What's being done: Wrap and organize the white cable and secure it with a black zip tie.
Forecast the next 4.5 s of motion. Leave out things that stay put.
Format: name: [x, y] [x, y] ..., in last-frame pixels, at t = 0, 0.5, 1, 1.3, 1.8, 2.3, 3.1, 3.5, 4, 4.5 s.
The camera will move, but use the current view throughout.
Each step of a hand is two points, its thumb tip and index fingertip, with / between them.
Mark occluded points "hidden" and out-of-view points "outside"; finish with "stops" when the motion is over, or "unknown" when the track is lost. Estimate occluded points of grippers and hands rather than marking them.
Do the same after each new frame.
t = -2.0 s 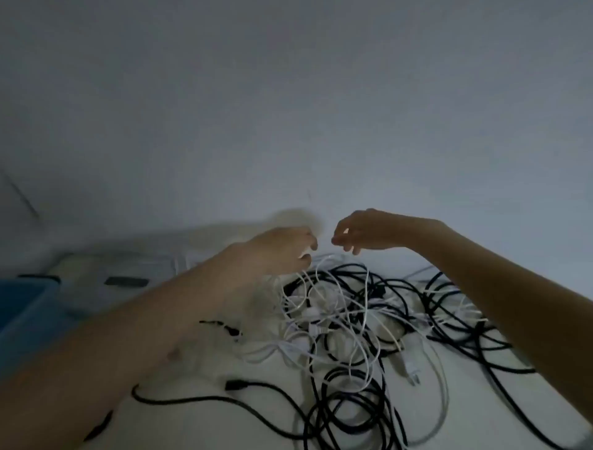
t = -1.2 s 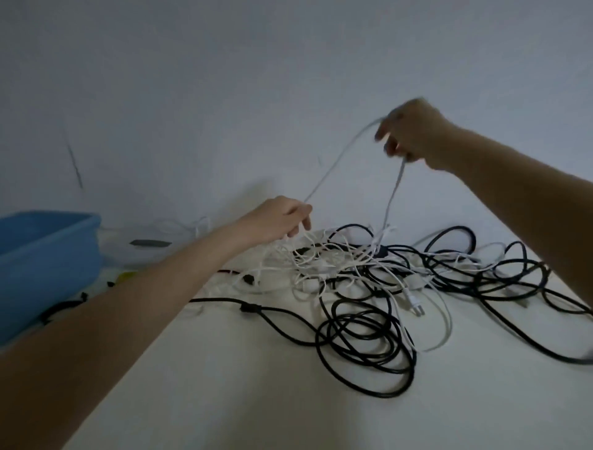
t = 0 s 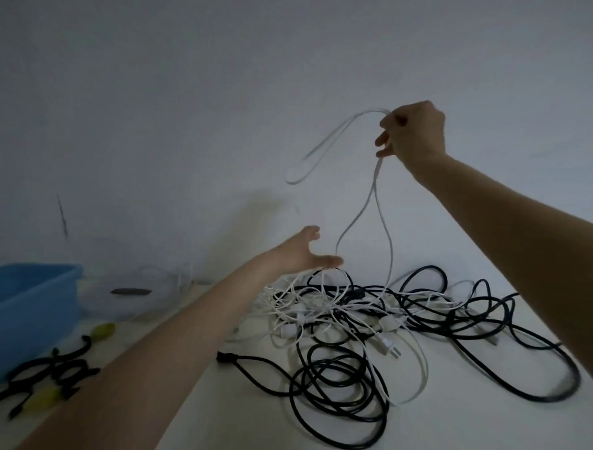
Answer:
white power cable: [373, 186] [369, 193] [404, 209] [339, 261] [363, 215] [349, 185] [348, 210] [315, 216] [291, 250] [316, 237]
left hand: [343, 262]/[320, 229] [367, 249]/[345, 223] [375, 278]/[358, 302] [334, 229]/[324, 247] [334, 198]/[332, 216] [278, 184]/[278, 198] [329, 199]/[330, 211] [292, 158]/[312, 163] [295, 189]/[303, 187] [325, 216]/[343, 226]
right hand: [391, 122]/[380, 129] [376, 134]/[362, 136] [396, 150]/[399, 163] [361, 250]/[349, 228] [394, 156]/[388, 161] [407, 182]/[415, 177] [350, 205]/[347, 210] [323, 245]/[328, 268] [306, 251]/[302, 256] [328, 208]/[355, 221]

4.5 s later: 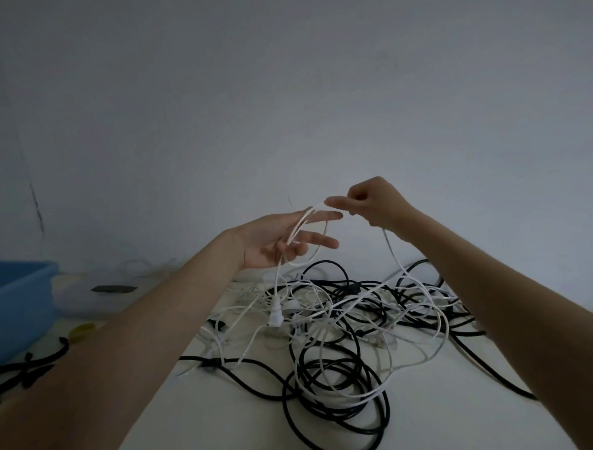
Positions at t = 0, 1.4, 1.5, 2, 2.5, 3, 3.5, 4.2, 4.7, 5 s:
white power cable: [310, 232] [279, 235] [265, 232] [336, 211] [310, 183] [323, 159] [321, 199] [311, 231] [307, 237] [322, 225]
left hand: [320, 209]/[340, 219] [259, 171]/[258, 176] [243, 168]/[241, 175] [313, 173]/[335, 178] [305, 135]/[338, 139] [308, 147]/[313, 150] [306, 186]/[312, 197] [301, 199]/[316, 211] [275, 231]/[292, 237] [281, 230]/[297, 240]
right hand: [323, 200]/[352, 214] [311, 251]/[317, 266] [325, 244]/[332, 262] [328, 121]/[331, 117] [326, 224]/[338, 249] [368, 67]/[352, 87] [343, 144]/[343, 174] [328, 266]/[327, 246] [332, 210]/[338, 198] [345, 165]/[342, 162]

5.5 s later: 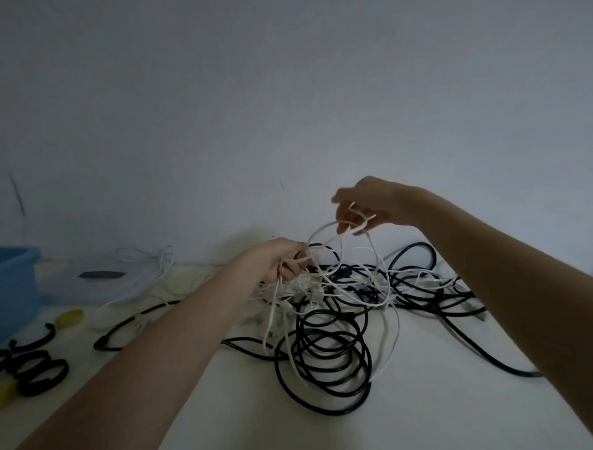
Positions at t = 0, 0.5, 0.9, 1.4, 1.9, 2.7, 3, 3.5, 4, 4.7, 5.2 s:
white power cable: [329, 260] [323, 300] [332, 281] [304, 235] [266, 206] [291, 190] [228, 183] [293, 220] [304, 210] [316, 205] [315, 207]
left hand: [306, 255]/[315, 267] [317, 273]/[322, 288] [306, 261]/[314, 275] [260, 207]/[270, 218] [276, 178]/[290, 195] [284, 138]/[303, 139] [186, 129]/[202, 146] [311, 191]/[335, 206] [318, 170]/[354, 190] [310, 159]/[318, 177] [309, 176]/[297, 194]
right hand: [335, 204]/[338, 223] [331, 322]/[353, 316] [355, 253]/[358, 255] [366, 224]/[360, 223] [289, 189]/[287, 195] [315, 213]/[308, 229] [326, 206]/[325, 224] [314, 181]/[316, 196] [326, 188]/[326, 207] [325, 187]/[326, 199] [325, 163]/[337, 191]

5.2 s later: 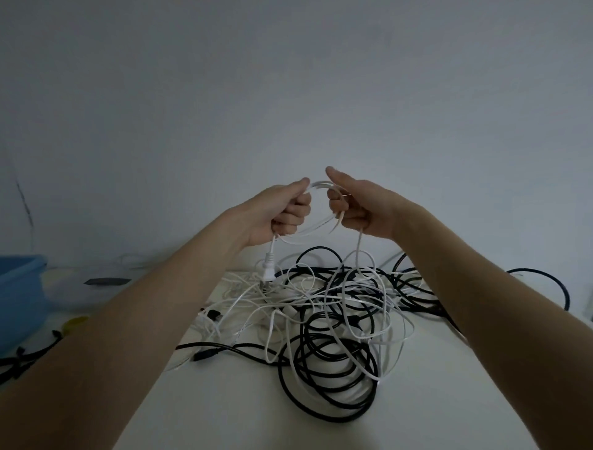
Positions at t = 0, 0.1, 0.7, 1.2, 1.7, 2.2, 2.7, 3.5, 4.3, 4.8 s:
white power cable: [315, 212] [316, 212] [315, 200] [320, 190] [284, 176] [283, 213] [285, 243] [284, 213] [334, 172] [282, 246]
left hand: [309, 180]/[297, 199] [314, 177]/[303, 199] [307, 171]/[307, 191] [305, 163]/[304, 177] [250, 161]/[256, 164] [294, 188]/[302, 194] [308, 215]/[334, 229] [296, 179]/[300, 186] [328, 123]/[346, 122] [300, 227]/[289, 217]
right hand: [324, 167]/[337, 194] [325, 168]/[347, 191] [322, 160]/[338, 182] [338, 141]/[359, 176] [306, 208]/[301, 220] [301, 228]/[300, 236] [324, 200]/[351, 201] [311, 247]/[337, 254] [296, 274]/[321, 281] [299, 224]/[295, 234]

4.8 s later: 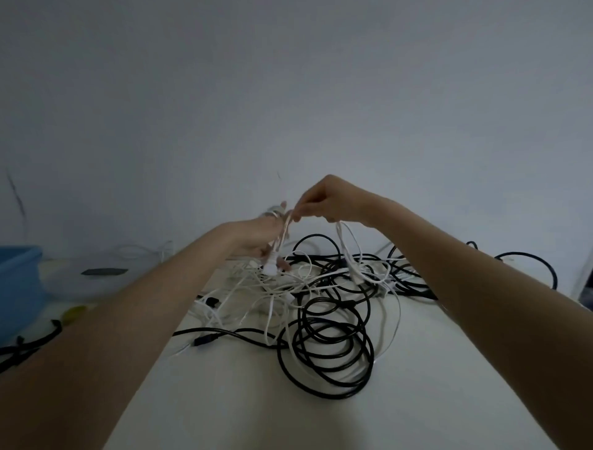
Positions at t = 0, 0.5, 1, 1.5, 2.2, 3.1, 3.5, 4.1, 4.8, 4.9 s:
white power cable: [280, 232] [300, 212] [268, 194] [272, 200] [253, 203] [299, 225] [313, 209] [312, 213] [233, 171] [238, 176]
left hand: [297, 213]/[286, 204] [316, 197]/[340, 192] [290, 186]/[277, 156] [286, 206]/[290, 214] [270, 182]/[287, 180] [313, 180]/[345, 210] [301, 169]/[313, 199] [319, 179]/[330, 206] [247, 146]/[232, 129] [264, 176]/[252, 149]
right hand: [296, 210]/[293, 220] [317, 203]/[326, 223] [315, 236]/[314, 242] [344, 222]/[341, 228] [338, 187]/[335, 197] [304, 191]/[299, 213] [329, 167]/[315, 196] [318, 183]/[322, 194] [299, 227]/[297, 233] [300, 217]/[299, 220]

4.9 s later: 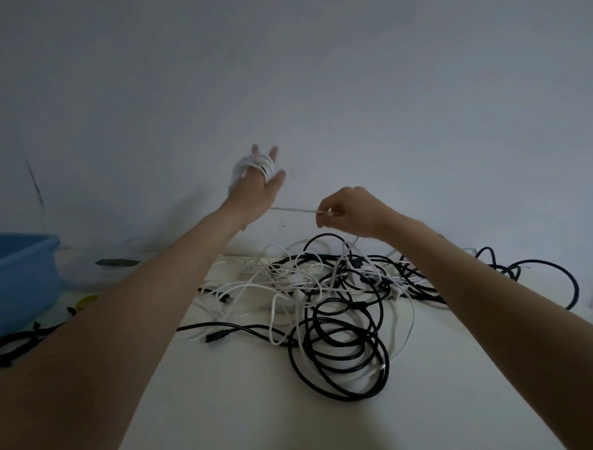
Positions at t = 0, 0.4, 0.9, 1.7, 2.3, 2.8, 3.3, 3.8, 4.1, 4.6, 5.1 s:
white power cable: [255, 172] [295, 237] [271, 164] [302, 175] [284, 169] [298, 206] [276, 187] [309, 241] [323, 195] [293, 226] [318, 166]
left hand: [281, 172]/[269, 146] [330, 242]/[331, 211] [283, 131]/[271, 118] [323, 146]/[347, 136] [304, 143]/[297, 126] [323, 176]/[341, 172] [277, 140]/[281, 153] [353, 233]/[373, 226] [356, 164]/[371, 142] [331, 242]/[318, 195] [346, 135]/[337, 111]
right hand: [316, 215]/[315, 219] [323, 173]/[353, 183] [321, 220]/[342, 237] [333, 186]/[348, 206] [381, 83]/[399, 89] [351, 186]/[348, 194] [307, 228]/[315, 248] [313, 188]/[356, 194] [335, 206]/[332, 214] [329, 185]/[358, 206] [331, 189]/[341, 213]

